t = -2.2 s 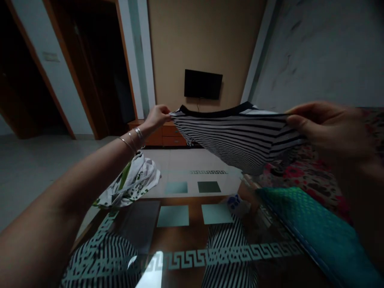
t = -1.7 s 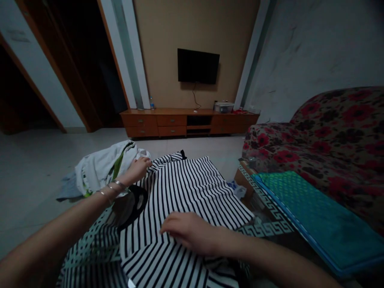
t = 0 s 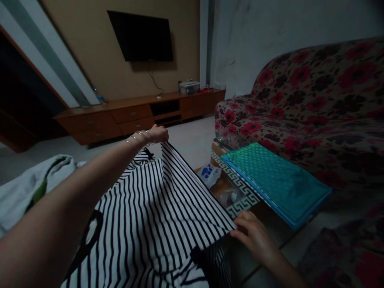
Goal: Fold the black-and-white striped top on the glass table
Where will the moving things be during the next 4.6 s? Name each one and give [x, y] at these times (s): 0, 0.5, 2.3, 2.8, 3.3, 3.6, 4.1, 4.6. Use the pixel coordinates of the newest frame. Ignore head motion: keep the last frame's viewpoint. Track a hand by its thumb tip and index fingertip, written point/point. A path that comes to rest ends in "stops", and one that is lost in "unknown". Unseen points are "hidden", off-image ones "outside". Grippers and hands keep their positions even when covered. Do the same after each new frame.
black-and-white striped top: [151, 220] [137, 223] [150, 214] [176, 206] [178, 209] [169, 211] [163, 205] [163, 202]
left hand: [163, 140]/[166, 142] [25, 94]/[14, 87] [165, 142]/[161, 141] [188, 147]/[188, 146] [194, 154]/[195, 149] [174, 180]/[178, 172] [129, 177]/[129, 173] [117, 158]/[118, 157]
right hand: [234, 229]/[236, 233] [246, 170]/[247, 166] [205, 224]/[202, 226] unknown

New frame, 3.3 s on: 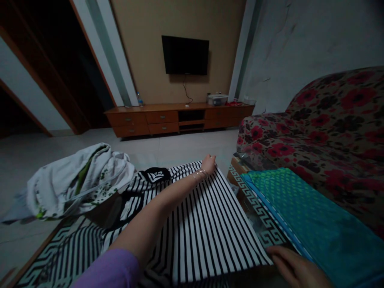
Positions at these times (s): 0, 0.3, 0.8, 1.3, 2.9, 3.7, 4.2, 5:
black-and-white striped top: [187, 218] [180, 218] [174, 209] [174, 206] stops
left hand: [213, 165]/[216, 159] [190, 187]/[195, 180] [150, 173]/[151, 169] [144, 153]/[145, 153] unknown

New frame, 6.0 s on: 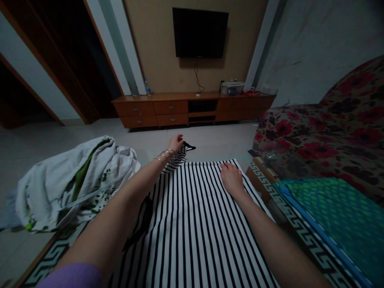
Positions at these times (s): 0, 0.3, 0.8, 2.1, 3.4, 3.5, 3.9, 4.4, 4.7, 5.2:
black-and-white striped top: [189, 212] [190, 212] [197, 221] outside [190, 273] [190, 274] outside [195, 231] [194, 219] [197, 234]
left hand: [183, 140]/[185, 137] [181, 158]/[183, 155] [169, 177]/[172, 168] outside outside outside outside [160, 189]/[161, 187] [169, 174]/[170, 167] [164, 216]/[169, 197]

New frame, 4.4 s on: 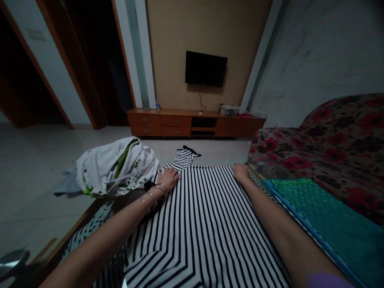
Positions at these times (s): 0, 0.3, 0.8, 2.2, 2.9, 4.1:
black-and-white striped top: [203, 210] [201, 205] [206, 207] [204, 229] [203, 212] [222, 240]
left hand: [179, 175]/[178, 175] [184, 166]/[184, 163] [184, 190]/[187, 179] [139, 272]/[154, 249] [150, 276]/[170, 266] [159, 237]/[166, 248]
right hand: [233, 168]/[235, 165] [234, 164]/[237, 165] [222, 176]/[221, 170] outside outside/[291, 285] [334, 250]/[321, 244]

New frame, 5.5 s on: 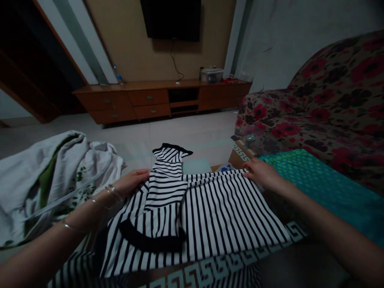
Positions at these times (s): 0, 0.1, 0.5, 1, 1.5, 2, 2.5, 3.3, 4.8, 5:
black-and-white striped top: [195, 212] [196, 216] [185, 220] [182, 220] [184, 219] [183, 224] [172, 224] [177, 213] [174, 218] [175, 219]
left hand: [156, 175]/[158, 177] [154, 178]/[155, 178] [135, 192]/[140, 185] [133, 195]/[130, 193] [135, 203]/[136, 196] [133, 204]/[132, 203] [126, 207]/[128, 206] [123, 206]/[124, 206] stops
right hand: [245, 172]/[243, 170] [236, 176]/[229, 171] [161, 234]/[153, 240] [171, 147]/[172, 149] [185, 154]/[172, 150] [182, 151]/[184, 150] [153, 140]/[149, 140] [161, 147]/[164, 146] [151, 145]/[153, 145] [152, 149]/[151, 146]

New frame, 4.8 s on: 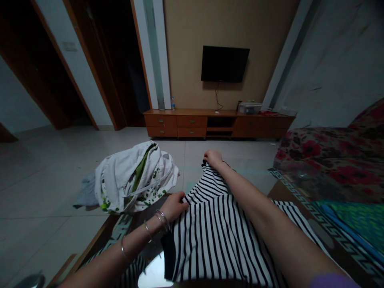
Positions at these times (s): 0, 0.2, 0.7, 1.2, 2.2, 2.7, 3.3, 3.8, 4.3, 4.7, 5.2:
black-and-white striped top: [223, 234] [225, 234] [246, 241] [246, 241] outside outside outside outside outside outside [242, 284]
left hand: [185, 205]/[186, 205] [185, 204]/[185, 204] [177, 231]/[182, 212] [176, 239]/[167, 235] [241, 274]/[252, 271] [246, 259]/[239, 242] [240, 252]/[246, 255] [247, 247]/[240, 246] [241, 234]/[237, 232] [242, 237]/[241, 235] [247, 243]/[255, 236]
right hand: [205, 159]/[205, 159] [206, 162]/[205, 159] [299, 230]/[290, 223] [366, 286]/[354, 270] [381, 285]/[359, 274] [327, 254]/[325, 253] [329, 256]/[327, 256] [320, 243]/[317, 243] [311, 237]/[303, 231] [318, 241]/[310, 236] [306, 222]/[303, 220]

